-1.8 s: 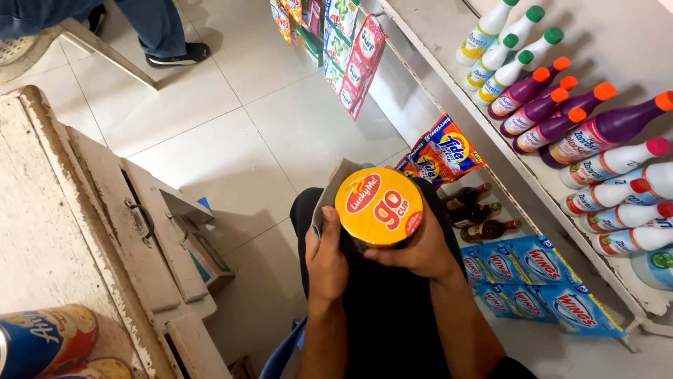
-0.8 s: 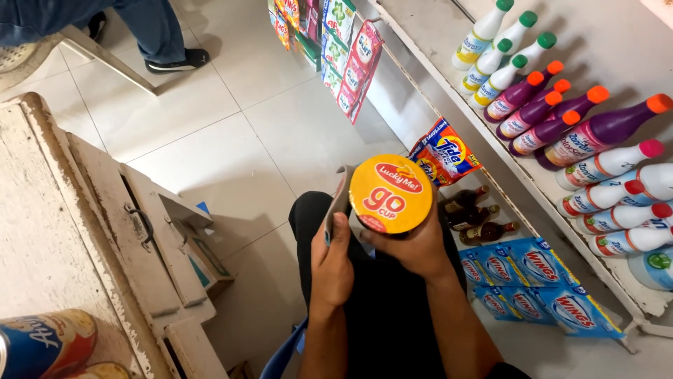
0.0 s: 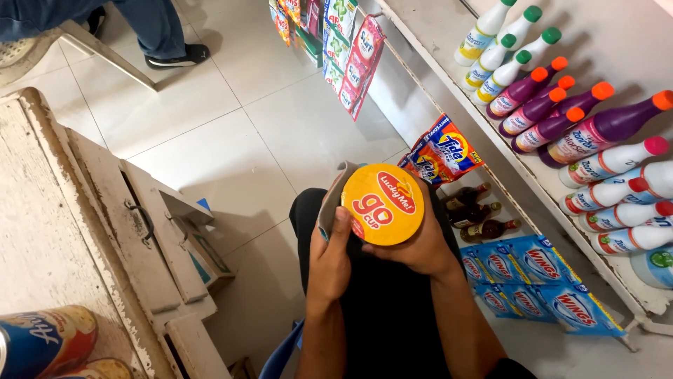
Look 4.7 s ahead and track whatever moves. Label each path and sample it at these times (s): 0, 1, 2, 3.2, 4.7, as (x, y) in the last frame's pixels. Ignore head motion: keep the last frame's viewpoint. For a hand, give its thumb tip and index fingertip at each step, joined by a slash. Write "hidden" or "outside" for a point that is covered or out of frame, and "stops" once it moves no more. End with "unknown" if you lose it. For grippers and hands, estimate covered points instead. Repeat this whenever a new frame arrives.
yellow-lidded Lucky Me noodle cup: (383, 206) (390, 197) (384, 205) (388, 199) (394, 191)
left hand: (342, 212)/(347, 179) (341, 213)/(349, 180) (348, 213)/(360, 193) (325, 209)/(353, 184) (340, 212)/(353, 180)
right hand: (366, 257)/(402, 169) (367, 246)/(411, 168) (368, 259)/(402, 174) (367, 250)/(402, 174) (366, 234)/(407, 171)

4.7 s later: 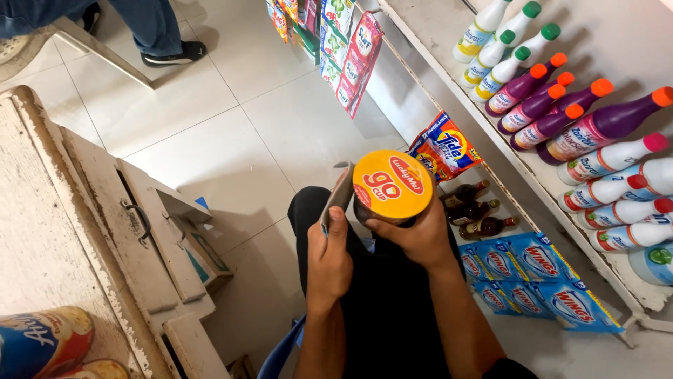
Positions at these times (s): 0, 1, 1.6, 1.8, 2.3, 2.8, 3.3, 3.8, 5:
yellow-lidded Lucky Me noodle cup: (392, 188) (388, 189) (385, 210) (383, 210) (396, 193) (373, 192) (390, 188) (387, 203) (386, 198)
gray and blue wiping cloth: (339, 196) (334, 195) (334, 197) (330, 198) (341, 198) (320, 192) (338, 197) (336, 197) (332, 196)
left hand: (337, 209)/(351, 177) (333, 211)/(345, 179) (320, 205)/(362, 200) (321, 204)/(360, 197) (338, 210)/(358, 181) (323, 217)/(340, 183) (342, 215)/(356, 178) (340, 219)/(361, 186) (336, 219)/(353, 184)
right hand: (364, 231)/(406, 168) (360, 233)/(412, 168) (380, 261)/(405, 171) (377, 260)/(405, 173) (378, 237)/(424, 165) (365, 243)/(413, 162) (369, 235)/(431, 158) (380, 262)/(400, 188) (377, 252)/(402, 180)

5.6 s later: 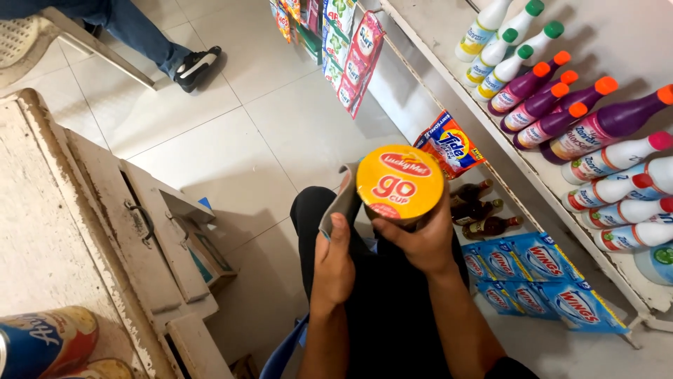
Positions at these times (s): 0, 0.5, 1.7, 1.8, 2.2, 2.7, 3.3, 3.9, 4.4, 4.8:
yellow-lidded Lucky Me noodle cup: (400, 185) (391, 187) (392, 190) (390, 189) (390, 183) (397, 184) (410, 181) (398, 189) (385, 202) (386, 195)
left hand: (337, 216)/(349, 178) (339, 215)/(342, 173) (335, 209)/(340, 170) (344, 210)/(341, 170) (343, 212)/(340, 170) (347, 214)/(348, 171) (343, 212)/(348, 171) (354, 213)/(352, 171) (342, 212)/(347, 171) (343, 210)/(348, 172)
right hand: (367, 226)/(421, 165) (359, 233)/(409, 167) (366, 237)/(414, 168) (363, 236)/(410, 171) (360, 223)/(415, 163) (366, 228)/(418, 164) (381, 223)/(430, 164) (363, 235)/(419, 167) (370, 252)/(405, 163) (363, 241)/(409, 159)

